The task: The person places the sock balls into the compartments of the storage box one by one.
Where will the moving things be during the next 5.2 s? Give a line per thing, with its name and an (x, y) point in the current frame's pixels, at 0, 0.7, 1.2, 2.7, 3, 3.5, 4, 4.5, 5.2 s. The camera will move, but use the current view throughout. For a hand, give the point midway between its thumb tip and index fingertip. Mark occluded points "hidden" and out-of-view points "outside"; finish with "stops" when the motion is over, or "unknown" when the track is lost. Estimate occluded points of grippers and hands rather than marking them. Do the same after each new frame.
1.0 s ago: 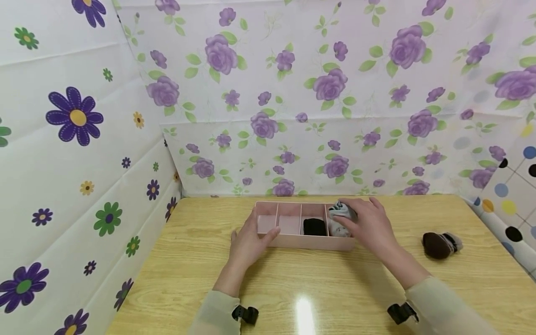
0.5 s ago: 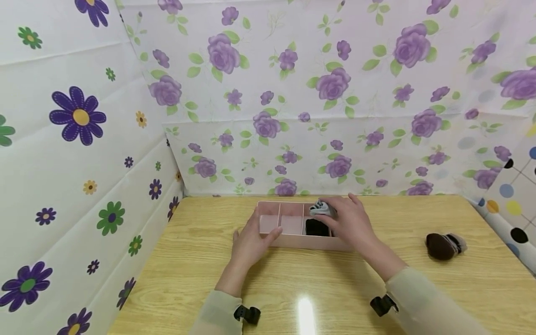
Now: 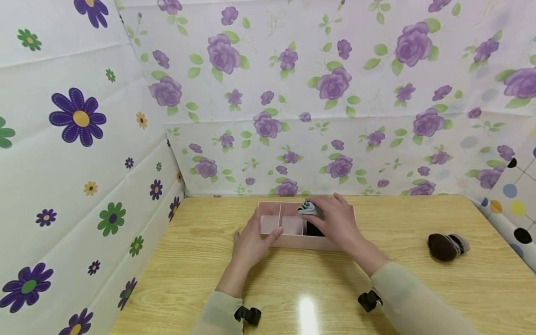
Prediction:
light gray sock ball: (307, 208) (294, 216) (292, 221) (302, 223) stops
pink four-compartment storage box: (307, 226) (307, 226) (307, 226) (314, 227) (318, 228) stops
right hand: (301, 207) (291, 212) (294, 212) (344, 216) (361, 218) (388, 221) (412, 224) (423, 231) (428, 242)

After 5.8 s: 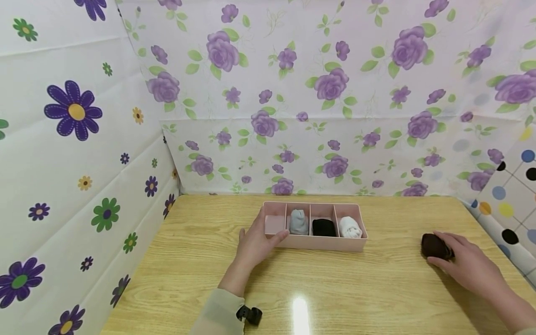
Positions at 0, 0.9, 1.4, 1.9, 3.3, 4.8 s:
dark brown and gray sock ball: (437, 247) (433, 243) (410, 233) (382, 223) (319, 210) (286, 214)
right hand: (423, 243) (418, 240) (398, 231) (373, 222) (313, 208) (283, 213)

